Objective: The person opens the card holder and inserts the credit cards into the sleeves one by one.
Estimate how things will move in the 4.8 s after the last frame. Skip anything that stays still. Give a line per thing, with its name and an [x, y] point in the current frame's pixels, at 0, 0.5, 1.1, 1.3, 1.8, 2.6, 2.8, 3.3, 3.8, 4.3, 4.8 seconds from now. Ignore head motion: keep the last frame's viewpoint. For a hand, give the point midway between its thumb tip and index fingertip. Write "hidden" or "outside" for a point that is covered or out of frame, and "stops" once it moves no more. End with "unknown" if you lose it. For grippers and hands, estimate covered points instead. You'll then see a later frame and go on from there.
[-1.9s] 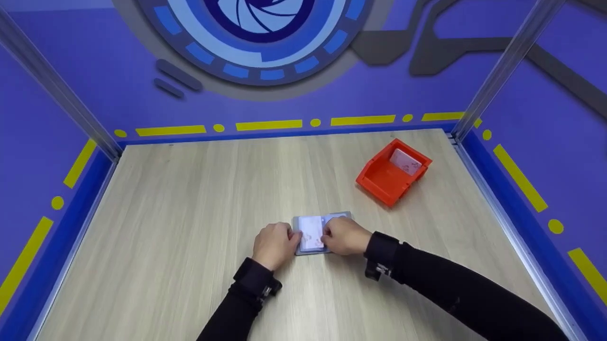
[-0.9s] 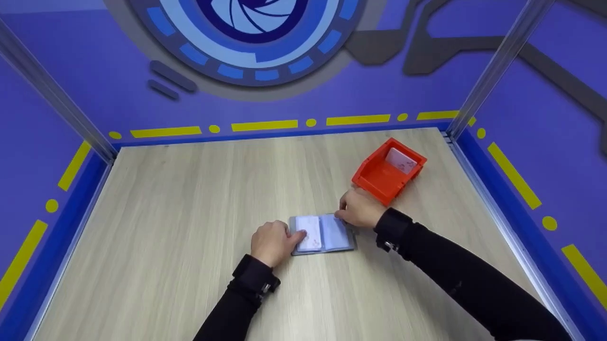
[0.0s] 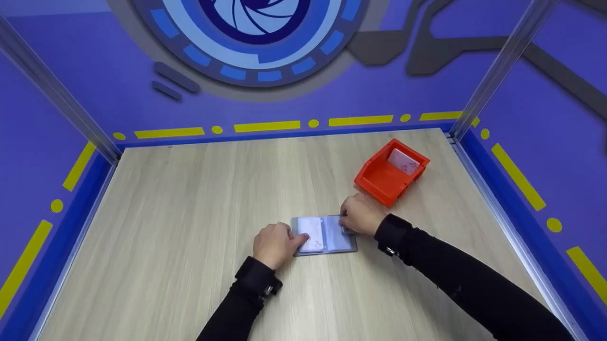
right hand: [343, 224] [345, 225] [341, 219] [334, 217] [316, 223] [346, 185] [366, 172] [416, 166] [420, 164] [424, 165] [426, 164]

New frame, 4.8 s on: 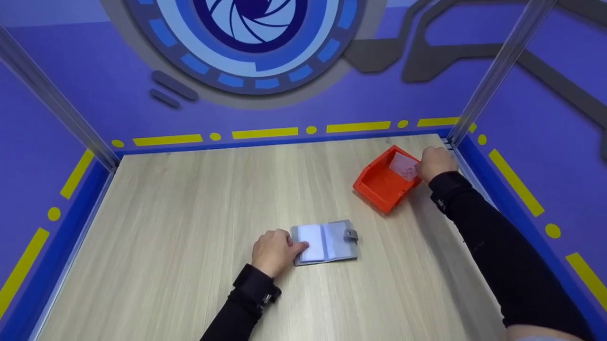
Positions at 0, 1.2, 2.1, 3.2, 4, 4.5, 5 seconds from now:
pale pink patterned card: [404, 167] [359, 171] [334, 231] [321, 238] [317, 239] [314, 239] [308, 241]
right hand: [423, 170] [374, 186] [353, 241] [344, 250] [335, 245] [332, 246] [326, 247]

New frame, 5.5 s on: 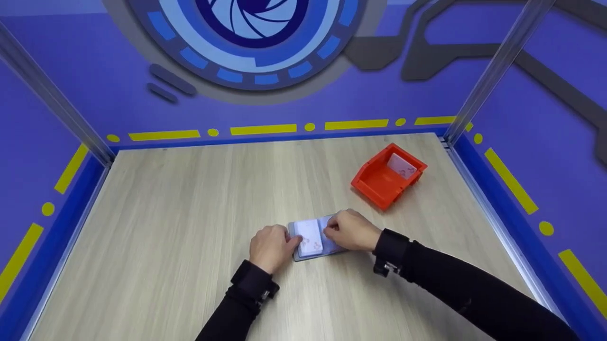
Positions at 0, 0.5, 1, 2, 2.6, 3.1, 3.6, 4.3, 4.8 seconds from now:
left hand: [298, 245] [298, 244] [298, 245] [300, 247] [300, 246] [298, 246] [306, 233] [311, 235] [309, 238]
right hand: [332, 238] [349, 227] [361, 229] [347, 215] [315, 228] [316, 238] [330, 238] [332, 232] [331, 220]

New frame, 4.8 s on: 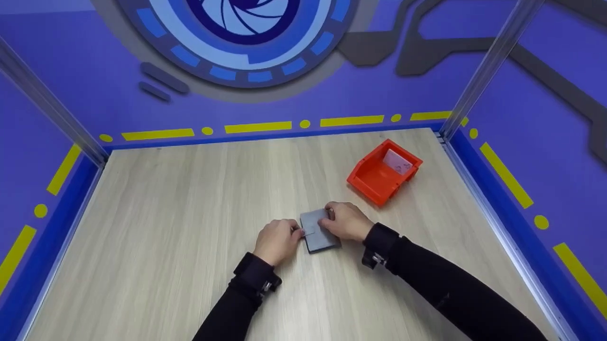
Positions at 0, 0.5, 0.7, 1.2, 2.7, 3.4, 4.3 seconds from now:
gray card holder: [320, 230] [317, 228] [318, 218] [319, 203] [314, 220] stops
left hand: [305, 236] [303, 236] [301, 231] [299, 228] [302, 229] [301, 218] [305, 233]
right hand: [327, 217] [322, 219] [322, 210] [320, 202] [332, 221] [327, 233] [339, 219]

